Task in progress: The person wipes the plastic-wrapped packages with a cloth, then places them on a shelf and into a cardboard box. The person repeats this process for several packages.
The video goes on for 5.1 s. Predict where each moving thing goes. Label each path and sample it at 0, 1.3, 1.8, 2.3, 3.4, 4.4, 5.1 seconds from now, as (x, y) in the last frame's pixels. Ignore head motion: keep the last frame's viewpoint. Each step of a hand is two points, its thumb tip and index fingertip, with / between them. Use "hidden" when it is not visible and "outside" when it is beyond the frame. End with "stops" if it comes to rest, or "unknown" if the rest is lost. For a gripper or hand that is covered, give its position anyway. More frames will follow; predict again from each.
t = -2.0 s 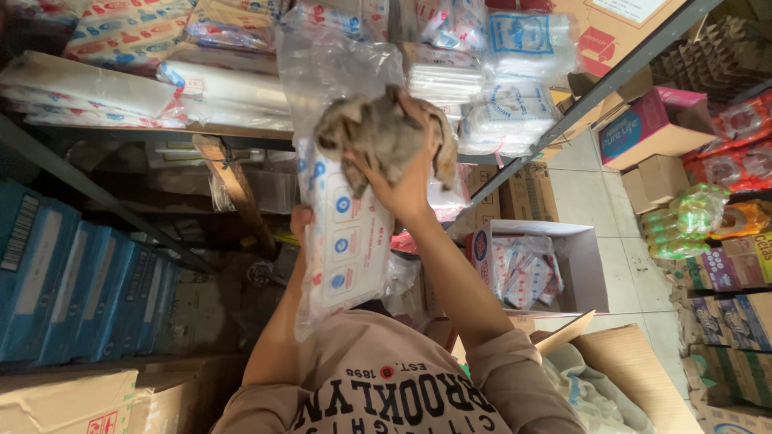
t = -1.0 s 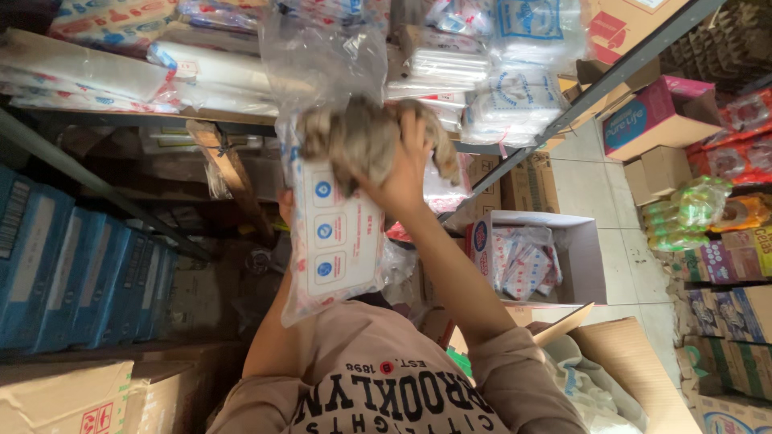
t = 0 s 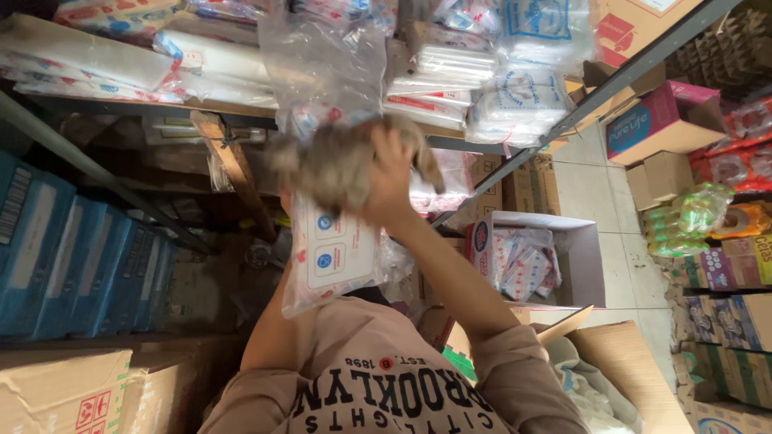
brown wiping cloth: (344, 163) (322, 140) outside outside outside stops
printed package in long loose clear wrap: (330, 211) (321, 209) (310, 178) (270, 140) outside outside outside
left hand: (309, 194)/(319, 150) (306, 189)/(327, 148) (306, 174)/(331, 139) (263, 138)/(289, 112) outside (306, 61)/(295, 9) (334, 256)/(336, 243)
right hand: (332, 193)/(340, 155) (325, 149)/(344, 109) outside outside (349, 0)/outside (321, 39)/outside (327, 247)/(330, 224)

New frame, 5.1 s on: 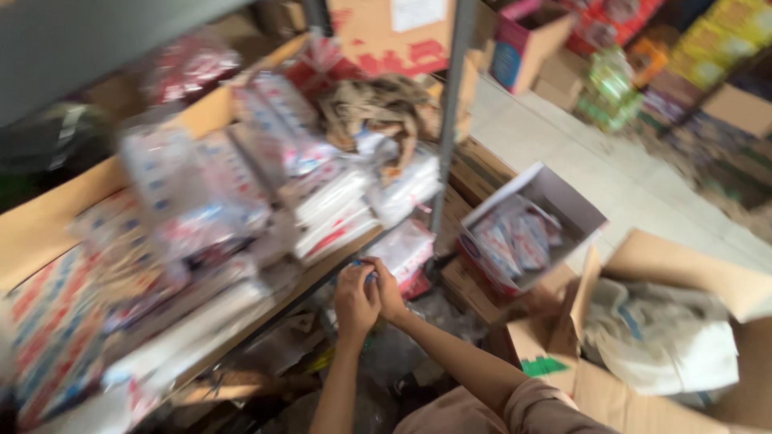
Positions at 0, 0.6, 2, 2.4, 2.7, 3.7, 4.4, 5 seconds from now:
red and blue printed plastic package: hidden hidden (503, 367) (500, 368) (516, 369) (488, 426) outside outside
red and blue printed plastic package: (531, 239) (531, 239) (531, 239) (531, 239) (531, 239) (546, 379) (536, 390) (519, 402)
open white cardboard box: (531, 231) (531, 231) (531, 231) (531, 231) (531, 231) (531, 231) (531, 398) (529, 399)
left hand: (374, 280)/(373, 267) (475, 414)/(476, 400) (512, 400)/(510, 392) (513, 399)/(503, 386) (514, 393)/(495, 371) (503, 415)/(475, 386) (484, 433)/(462, 410) outside/(459, 408)
right hand: (366, 280)/(366, 258) (478, 400)/(495, 386) (498, 383)/(526, 379) (496, 384)/(511, 376) (514, 388)/(528, 381) (541, 383)/(569, 387) (535, 398)/(562, 401) (516, 400)/(529, 412)

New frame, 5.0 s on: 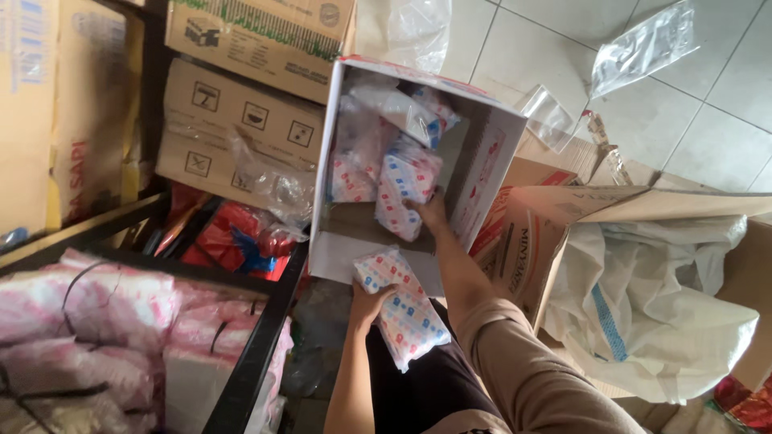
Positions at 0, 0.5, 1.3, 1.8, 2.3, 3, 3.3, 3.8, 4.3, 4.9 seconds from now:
red and blue printed plastic package: (401, 306) (371, 331) outside outside outside outside outside hidden outside hidden
red and blue printed plastic package: (407, 190) (422, 211) outside hidden hidden hidden hidden hidden hidden hidden
left hand: (396, 288)/(359, 271) (373, 333)/(340, 299) outside outside outside unknown
right hand: (399, 198)/(424, 183) (412, 230)/(436, 213) outside unknown

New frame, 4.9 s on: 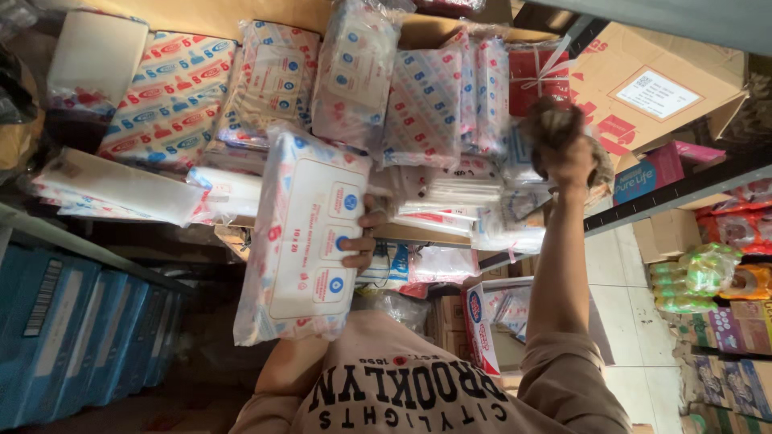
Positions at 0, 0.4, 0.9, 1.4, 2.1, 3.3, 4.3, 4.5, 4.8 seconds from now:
brown wiping cloth: (561, 139) (497, 187) (385, 309) (521, 260) (402, 251) (379, 214) (446, 161) stops
red and blue printed plastic package: (305, 236) (348, 286) (373, 338) (437, 335) (364, 129) (338, 95) (338, 127) (334, 123) (332, 123)
red and blue printed plastic package: (422, 106) (422, 106) (422, 106) (422, 106) (422, 106) (422, 106) (391, 146) (396, 147) (397, 132)
left hand: (323, 203)/(365, 202) (353, 210)/(400, 213) (350, 216)/(396, 213) (392, 215)/(418, 206) (341, 65)/(323, 62) (327, 140)/(336, 94) (353, 135)/(307, 112) (352, 134)/(311, 115) (343, 123)/(326, 120)
right hand: (531, 142)/(576, 102) (468, 180)/(537, 130) (329, 344)/(329, 355) (463, 192)/(483, 171) (387, 255)/(392, 222) (359, 203)/(361, 167) (382, 150)/(402, 125) (367, 143)/(379, 136) (362, 144)/(366, 136)

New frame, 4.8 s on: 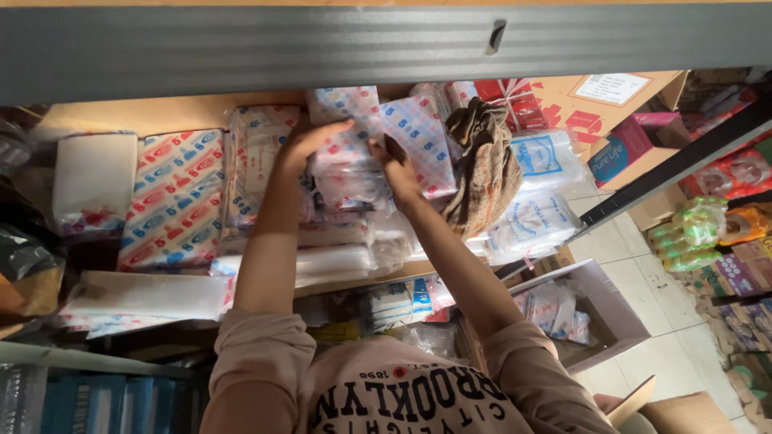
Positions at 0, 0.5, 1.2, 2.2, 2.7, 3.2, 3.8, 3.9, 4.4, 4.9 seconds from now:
brown wiping cloth: (482, 166) (482, 166) (482, 166) (482, 166) (553, 178) (561, 185) (594, 243) (589, 246) (633, 256) outside
printed package in long loose clear wrap: (363, 93) (363, 93) (297, 129) (403, 133) (437, 156) stops
red and blue printed plastic package: (345, 127) (241, 130) (36, 249) (389, 180) (432, 215) (432, 215) (432, 215) (432, 215) (432, 215) hidden
red and blue printed plastic package: (419, 145) (419, 145) (419, 145) (419, 145) (419, 145) (419, 145) (435, 151) (434, 157) (474, 170) (699, 214)
left hand: (349, 123)/(331, 121) (245, 133)/(257, 129) (215, 165)/(217, 137) (376, 102)/(363, 88) (361, 184)/(360, 179) (452, 170)/(451, 172) (395, 159)/(399, 157) (395, 158)/(398, 157) (413, 166)/(401, 166) (469, 215)/(445, 192)
right hand: (372, 145)/(374, 135) (333, 186)/(334, 117) (350, 139)/(361, 99) (410, 128)/(392, 97) (458, 154)/(492, 127) (565, 184)/(586, 158) (630, 232)/(609, 215) (627, 238)/(605, 219) (664, 249)/(645, 224) (548, 230)/(566, 185)

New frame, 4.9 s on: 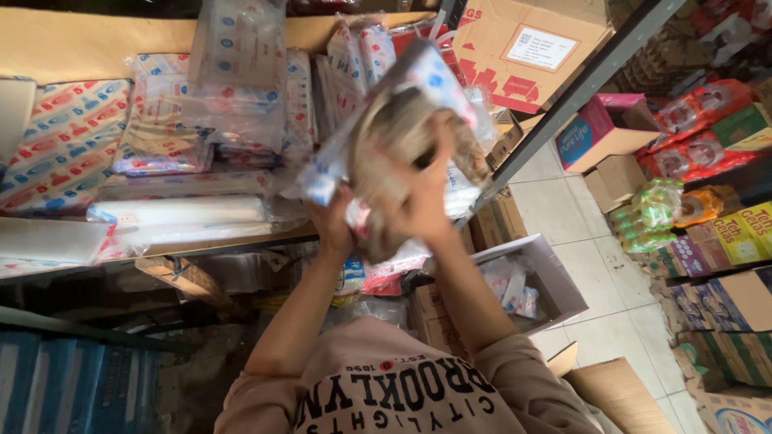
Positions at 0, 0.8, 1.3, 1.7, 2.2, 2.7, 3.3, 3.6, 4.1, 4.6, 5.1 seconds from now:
brown wiping cloth: (404, 151) (456, 178) (443, 284) (369, 297) (196, 321) (132, 234) (127, 226) (125, 230) (152, 193) (250, 249) (231, 136)
red and blue printed plastic package: (380, 121) (405, 197) (384, 229) (257, 253) (37, 275) (14, 147) (58, 130) (68, 140) (3, 131) (3, 131) hidden
left hand: (347, 189)/(328, 172) (377, 244)/(378, 238) (373, 297)/(375, 300) (272, 306)/(269, 310) (93, 303)/(95, 295) (81, 195)/(95, 186) outside (41, 162)/(14, 149) (51, 168)/(16, 143) (156, 234)/(155, 222) (225, 236)/(223, 224)
right hand: (385, 185)/(388, 145) (456, 179)/(455, 151) (465, 221)/(428, 203) (345, 243)/(318, 227) (153, 281)/(160, 270) (92, 191)/(91, 182) (114, 195)/(128, 165) (121, 191)/(139, 170) (147, 184)/(168, 165) (252, 246)/(280, 203) (221, 175)/(240, 131)

